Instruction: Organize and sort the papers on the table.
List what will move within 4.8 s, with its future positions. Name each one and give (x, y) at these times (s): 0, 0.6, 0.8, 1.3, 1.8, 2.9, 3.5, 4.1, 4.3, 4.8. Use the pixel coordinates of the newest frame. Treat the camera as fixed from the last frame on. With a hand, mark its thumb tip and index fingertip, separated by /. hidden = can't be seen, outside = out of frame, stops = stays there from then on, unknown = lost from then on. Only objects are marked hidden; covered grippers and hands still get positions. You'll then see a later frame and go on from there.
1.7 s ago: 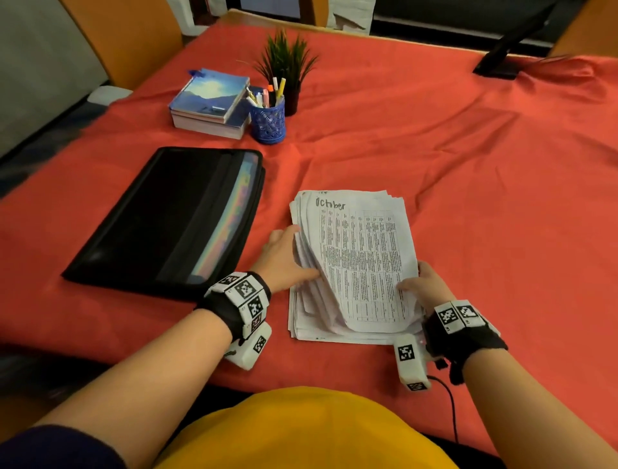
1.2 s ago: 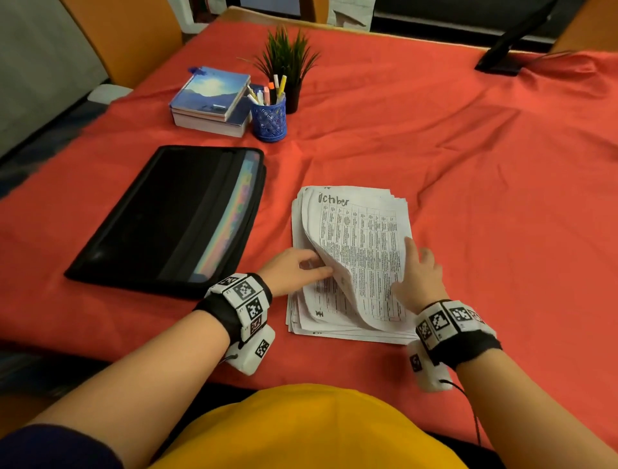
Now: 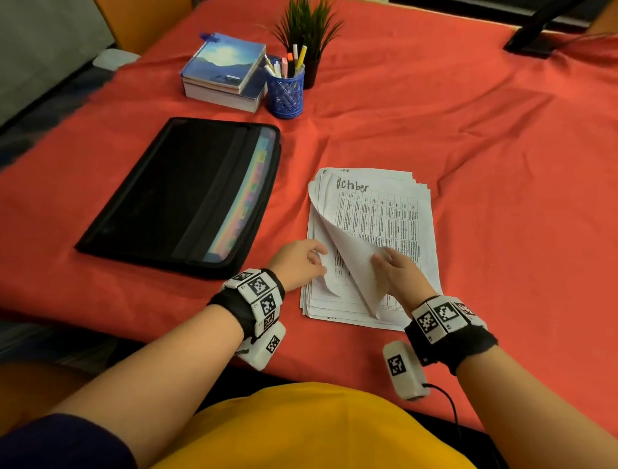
stack of printed papers: (373, 247) (383, 245) (382, 246) (383, 248) (375, 252) (403, 189) (403, 187) (362, 266) (358, 280) (356, 283)
left hand: (326, 267)/(327, 256) (345, 253)/(351, 239) (306, 251)/(312, 248) (343, 266)/(340, 258) (328, 241)/(322, 241) (359, 156)/(338, 123) (361, 155)/(347, 152) (319, 237)/(312, 228) (313, 260)/(317, 249) (308, 254)/(303, 239)
right hand: (373, 255)/(367, 260) (350, 279)/(358, 289) (375, 273)/(372, 281) (370, 274)/(369, 283) (412, 263)/(443, 262) (458, 190)/(495, 157) (476, 168)/(562, 103) (403, 266)/(411, 248) (407, 301)/(408, 267) (352, 239)/(358, 202)

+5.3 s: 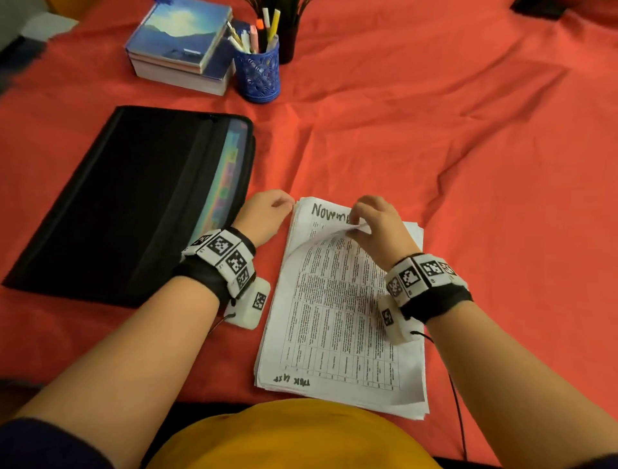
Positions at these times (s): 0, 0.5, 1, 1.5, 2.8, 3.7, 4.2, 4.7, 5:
stack of printed papers: (343, 302) (342, 309) (344, 312) (348, 310) (345, 310) (342, 306) (345, 316) (412, 374) (412, 374)
January sheet marked H.R.: hidden hidden hidden hidden hidden (340, 220) (189, 148) (313, 298) (342, 311)
left hand: (289, 202)/(296, 204) (306, 215)/(311, 204) (308, 207)/(307, 202) (306, 216)/(312, 213) (311, 224)/(309, 206) (290, 225)/(285, 229) (98, 102)/(99, 90) (271, 225)/(275, 223) (292, 241)/(295, 243)
right hand: (349, 233)/(351, 223) (363, 225)/(358, 219) (364, 251)/(361, 249) (353, 253)/(349, 252) (347, 249)/(343, 245) (348, 249)/(346, 251) (376, 238)/(370, 216) (369, 176)/(363, 209) (337, 206)/(354, 218)

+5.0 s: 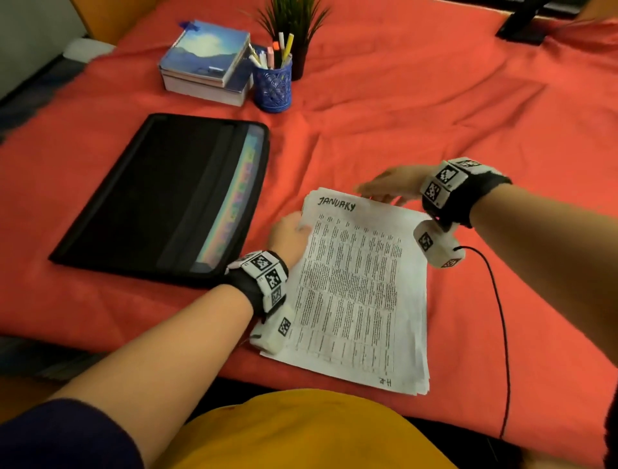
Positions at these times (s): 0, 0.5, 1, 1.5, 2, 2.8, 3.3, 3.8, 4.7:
stack of printed papers: (418, 314) (353, 278) (356, 277) (356, 275) (357, 277) (358, 281) (360, 282) stops
left hand: (304, 226)/(307, 229) (302, 207)/(307, 197) (317, 210)/(315, 202) (328, 195)/(326, 218) (318, 217)/(324, 201) (323, 223)/(321, 215) (335, 231)/(337, 213) (324, 218)/(329, 215) (325, 223)/(328, 208)
right hand: (345, 192)/(359, 207) (359, 241)/(350, 239) (371, 248)/(359, 237) (372, 237)/(356, 235) (373, 234)/(366, 230) (382, 247)/(369, 243) (375, 236)/(367, 233) (383, 242)/(367, 237) (389, 246)/(371, 236)

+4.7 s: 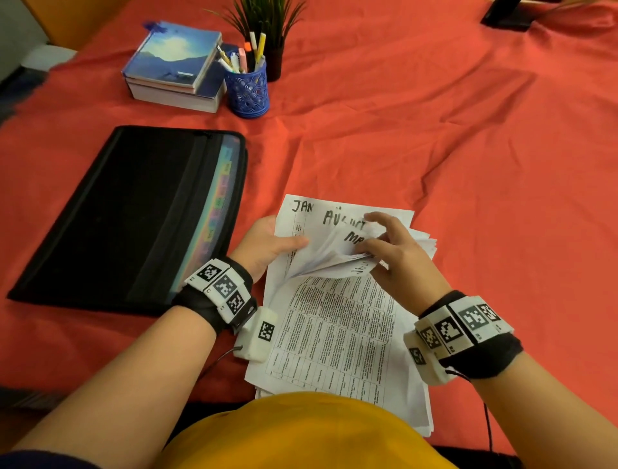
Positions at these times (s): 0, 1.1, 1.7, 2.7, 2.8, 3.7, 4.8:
stack of printed papers: (344, 311) (343, 314) (392, 369) (347, 311) stops
January sheet marked H.R.: (338, 323) (343, 311) (392, 364) hidden hidden hidden hidden
January sheet: (314, 220) (159, 184) (321, 309) (338, 311) (335, 312) (334, 319) (334, 321)
left hand: (306, 242)/(309, 224) (107, 139)/(100, 117) (302, 258)/(303, 256) (297, 246)/(297, 226) (282, 225)/(290, 216) (304, 243)/(311, 220) (301, 234)/(310, 216)
right hand: (375, 264)/(355, 254) (337, 224)/(337, 221) (327, 171)/(336, 226) (362, 236)/(350, 228) (365, 241)/(354, 240) (368, 262)/(356, 256) (361, 258)/(355, 251)

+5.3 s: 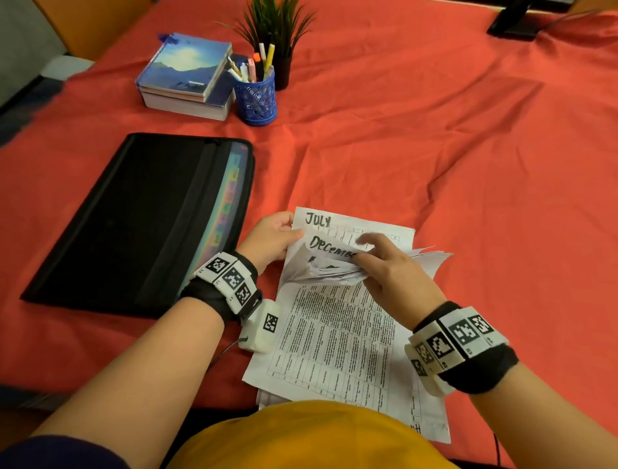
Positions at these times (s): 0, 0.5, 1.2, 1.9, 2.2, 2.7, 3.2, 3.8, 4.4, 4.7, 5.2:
stack of printed papers: (350, 317) (348, 318) (351, 318) (351, 319) (350, 319) (350, 321) (343, 319) (341, 327) (339, 326) (307, 319) (307, 319)
January sheet: (338, 329) (336, 330) (339, 328) (339, 329) (339, 331) (338, 321) (334, 317) (334, 324) (340, 332) (375, 334) (388, 289)
February sheet: hidden hidden hidden (322, 219) (350, 227) (310, 213) (230, 207) (185, 134) (178, 128) (183, 132) (295, 235)
left hand: (304, 234)/(310, 228) (296, 240)/(297, 232) (302, 244)/(311, 225) (311, 244)/(318, 222) (303, 230)/(310, 223) (282, 224)/(282, 230) (167, 169)/(172, 157) (90, 101)/(97, 95) (85, 104)/(93, 102) (94, 113)/(95, 116) (264, 205)/(250, 170)
right hand: (368, 273)/(356, 263) (364, 278)/(350, 271) (369, 263)/(358, 263) (371, 263)/(361, 263) (371, 268)/(361, 268) (363, 247)/(351, 233) (342, 238)/(334, 213) (357, 256)/(346, 248) (357, 248)/(349, 239) (358, 253)/(349, 247) (427, 182)/(411, 151)

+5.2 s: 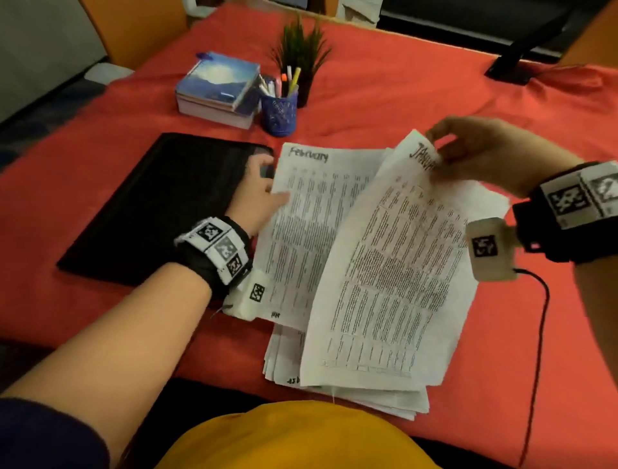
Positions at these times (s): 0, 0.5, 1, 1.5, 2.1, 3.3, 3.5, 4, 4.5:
stack of printed papers: (333, 377) (333, 377) (359, 316) (356, 307) (351, 294) (352, 291) stops
January sheet marked H.R.: (454, 324) (386, 382) (393, 393) (397, 395) hidden hidden hidden hidden hidden
January sheet: (394, 271) (349, 288) (354, 294) (354, 306) (356, 317) stops
February sheet: (311, 227) (324, 223) (336, 219) (349, 215) hidden hidden hidden hidden hidden
left hand: (288, 196)/(279, 165) (311, 254)/(313, 247) (308, 248)/(306, 256) (307, 258)/(317, 246) (308, 236)/(311, 228) (310, 239)/(315, 232) (313, 234)/(308, 246) (316, 236)/(321, 233) (321, 230)/(323, 220)
right hand: (431, 181)/(420, 153) (398, 235)/(410, 219) (391, 335)/(408, 338) (369, 241)/(379, 195) (359, 258)/(352, 256) (369, 258)/(357, 258) (367, 258)/(358, 260) (370, 260)/(358, 257) (369, 265)/(359, 262)

